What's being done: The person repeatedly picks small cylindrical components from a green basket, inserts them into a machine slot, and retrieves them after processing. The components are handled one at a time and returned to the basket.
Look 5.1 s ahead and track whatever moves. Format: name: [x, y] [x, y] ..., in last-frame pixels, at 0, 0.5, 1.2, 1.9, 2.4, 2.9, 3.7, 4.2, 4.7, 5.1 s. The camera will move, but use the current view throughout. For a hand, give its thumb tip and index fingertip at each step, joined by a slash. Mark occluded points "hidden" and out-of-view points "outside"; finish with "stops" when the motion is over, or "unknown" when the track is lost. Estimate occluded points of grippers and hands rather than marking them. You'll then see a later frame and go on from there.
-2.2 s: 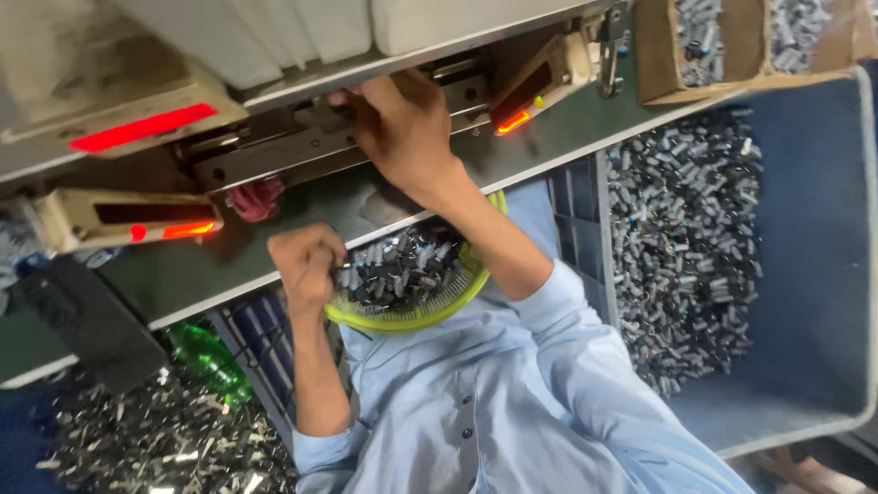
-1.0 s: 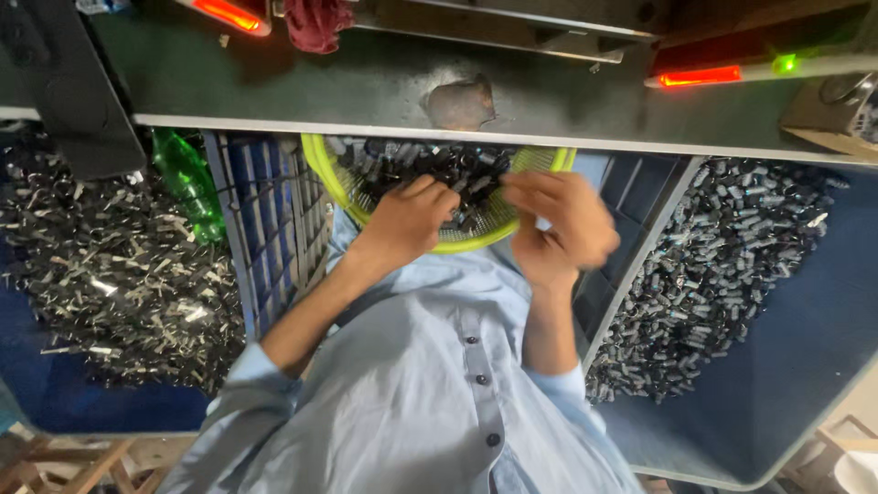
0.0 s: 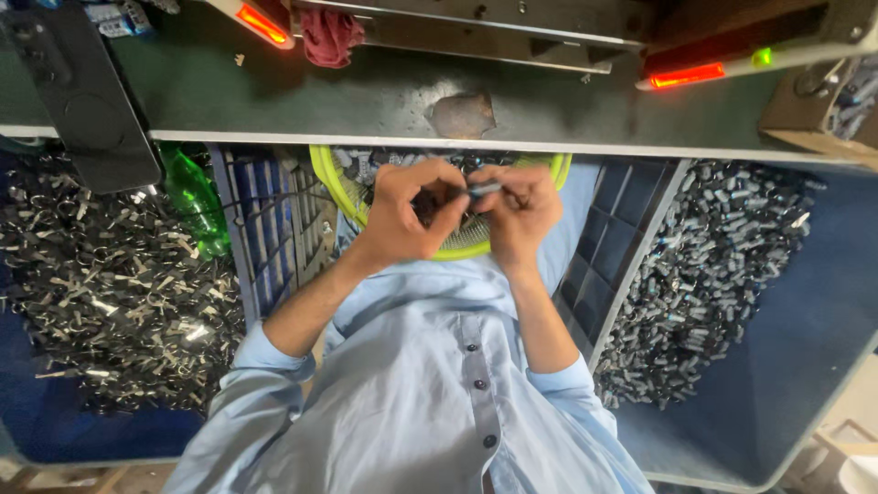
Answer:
black-headed key: [442, 196] [394, 113] hidden hidden hidden hidden hidden hidden hidden hidden
grey cylindrical component: hidden hidden hidden hidden hidden hidden [467, 195] [502, 150] hidden hidden
black-headed key: hidden hidden hidden hidden hidden hidden hidden [445, 185] [408, 120] hidden
left hand: [458, 203]/[454, 194] [433, 97]/[391, 122] [429, 206]/[424, 208] [444, 210]/[437, 195] [443, 190]/[443, 180] [440, 169]/[445, 162] [448, 210]/[453, 188] [424, 184]/[422, 171] [425, 118]/[393, 127] [388, 192]/[396, 206]
right hand: [495, 179]/[512, 173] outside [441, 217]/[424, 189] [472, 183]/[515, 165] [531, 34]/[569, 18] [518, 78]/[518, 64] [485, 206]/[482, 198] [493, 154]/[526, 150] outside [430, 211]/[432, 202]

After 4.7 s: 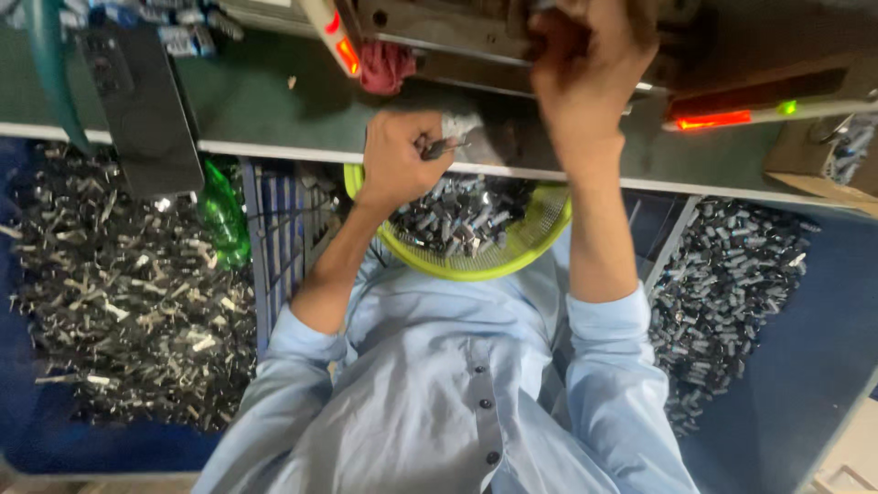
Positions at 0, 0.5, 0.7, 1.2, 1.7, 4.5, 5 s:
grey cylindrical component: hidden hidden hidden [503, 214] [611, 129] hidden hidden
left hand: [454, 146]/[423, 152] [428, 212]/[428, 226] [490, 212]/[484, 214] [485, 219]/[483, 211] [326, 158]/[398, 176] [461, 76]/[455, 83] [458, 74]/[454, 79]
right hand: [563, 1]/outside [455, 233]/[459, 225] [481, 216]/[481, 211] [500, 218]/[523, 211] [598, 115]/[646, 119] unknown

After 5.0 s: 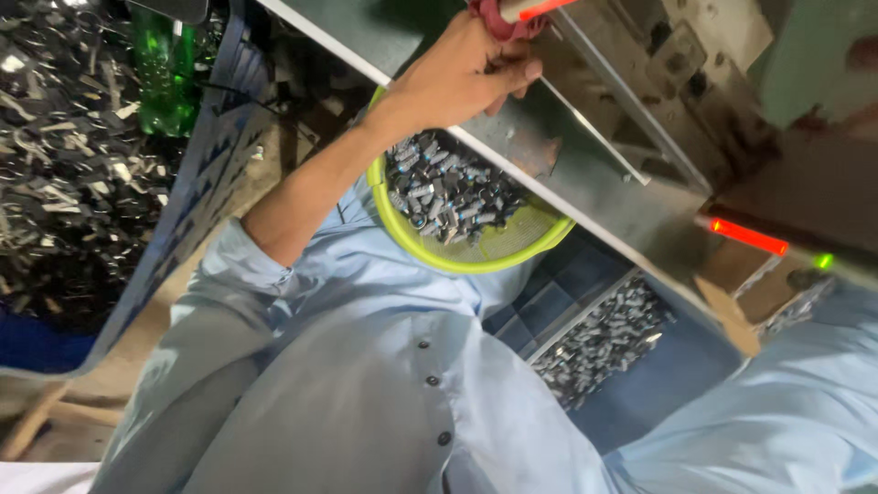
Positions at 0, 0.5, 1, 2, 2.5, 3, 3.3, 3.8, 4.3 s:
grey cylindrical component: hidden hidden hidden [492, 230] [629, 138] [637, 88] [642, 53] [642, 53] hidden
black-headed key: hidden hidden hidden [452, 236] [451, 88] [429, 76] [412, 185] [425, 191] hidden
left hand: [535, 68]/[525, 68] [456, 129]/[448, 153] [444, 205]/[451, 194] [464, 238]/[461, 228] [497, 108]/[438, 111] [476, 98]/[448, 74] [474, 211]/[431, 195] [462, 208]/[466, 192] [450, 225]/[469, 229]

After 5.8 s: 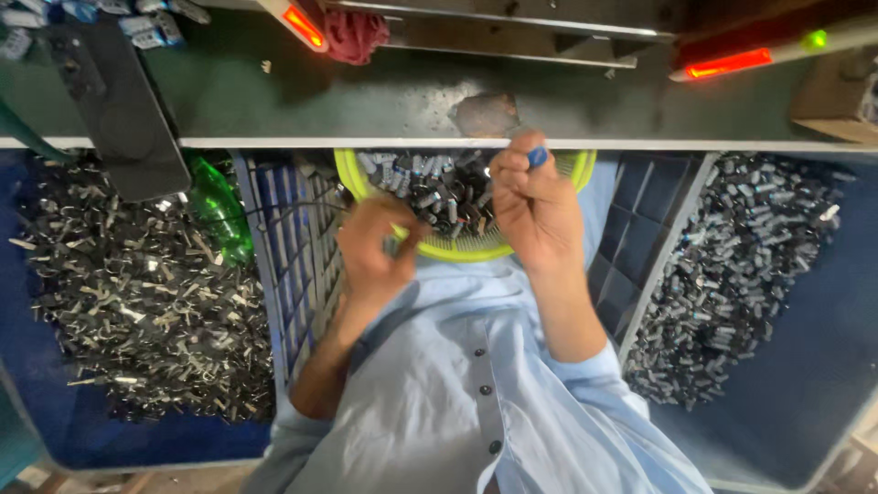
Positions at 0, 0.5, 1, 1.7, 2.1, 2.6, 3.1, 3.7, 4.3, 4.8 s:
grey cylindrical component: hidden hidden hidden [478, 200] [495, 196] [575, 54] hidden hidden hidden hidden
left hand: [418, 227]/[409, 224] [449, 215]/[445, 209] [474, 188]/[462, 166] [469, 211]/[474, 179] [466, 216]/[479, 204] [442, 203]/[448, 199] [421, 208]/[425, 221] [472, 212]/[470, 199] [448, 220]/[447, 210] [478, 209]/[472, 204]

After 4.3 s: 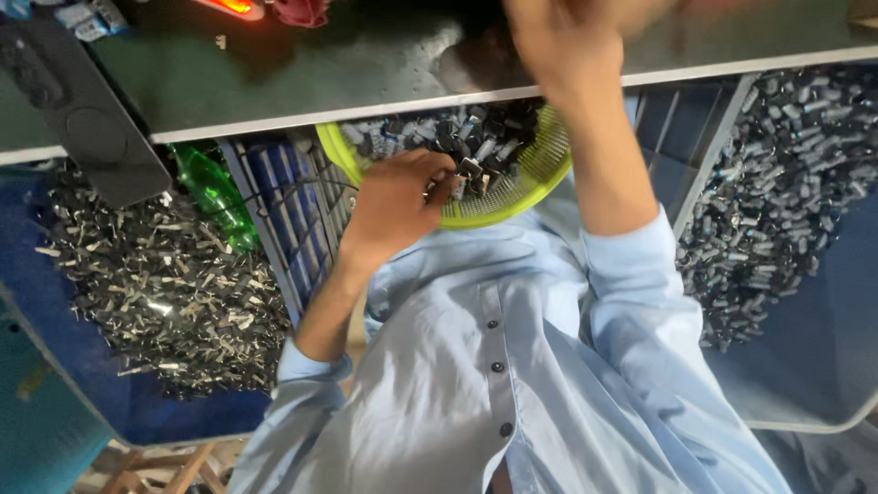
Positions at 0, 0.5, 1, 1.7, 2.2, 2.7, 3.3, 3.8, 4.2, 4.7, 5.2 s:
grey cylindrical component: hidden hidden [503, 168] [542, 48] outside outside hidden hidden hidden hidden hidden
black-headed key: hidden hidden hidden [344, 95] [323, 93] [342, 218] hidden hidden hidden hidden hidden
grey cylindrical component: hidden hidden hidden hidden hidden hidden [445, 154] [490, 138] [585, 115] [539, 109] [513, 38]
left hand: [449, 184]/[447, 172] [482, 167]/[475, 162] [485, 182]/[484, 165] [393, 47]/[356, 95] [379, 57]/[345, 99] [384, 176]/[395, 179] [441, 143]/[431, 138] [468, 151]/[464, 136] [396, 220]/[400, 200] [454, 156]/[455, 125] [442, 180]/[446, 163]
right hand: [519, 15]/outside [536, 13]/[545, 14] [522, 172]/[525, 159] [534, 46]/[587, 16] outside [427, 189]/[416, 163] [465, 159]/[466, 137] [499, 141]/[510, 129] [574, 115]/[618, 105] [533, 106]/[576, 93] outside

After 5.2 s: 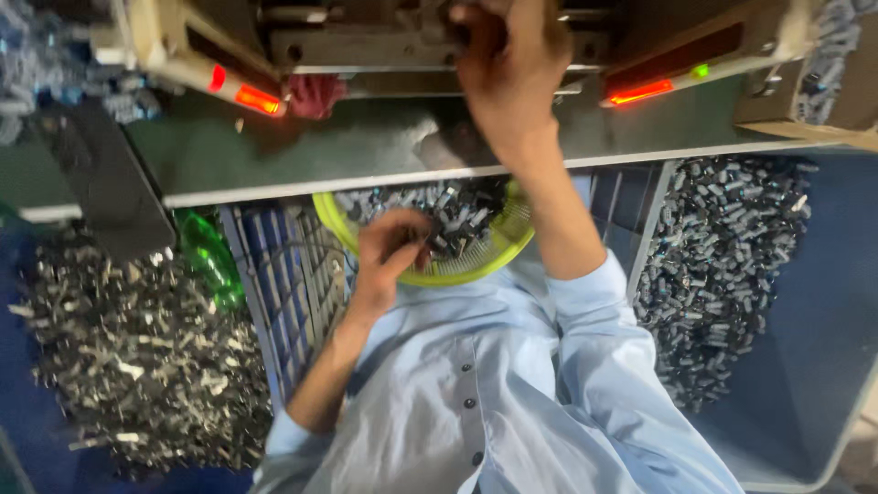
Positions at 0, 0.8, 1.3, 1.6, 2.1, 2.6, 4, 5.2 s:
grey cylindrical component: [478, 135] [423, 14] hidden hidden hidden hidden hidden hidden
grey cylindrical component: hidden [442, 234] [450, 211] [498, 160] [451, 12] hidden hidden hidden
black-headed key: hidden hidden [410, 228] [323, 173] [337, 150] [374, 250] hidden hidden
left hand: [419, 247]/[423, 232] [422, 237]/[408, 223] [432, 228]/[421, 221] [372, 145]/[336, 177] [377, 131]/[344, 166] [397, 231]/[406, 235] [399, 152]/[389, 177] [448, 247]/[444, 233]
right hand: [475, 9]/outside [437, 234]/[442, 212] [451, 216]/[469, 187] [491, 158]/[534, 147] [467, 9]/[453, 10] [408, 244]/[403, 224] [469, 31]/[460, 5] [452, 256]/[453, 233]

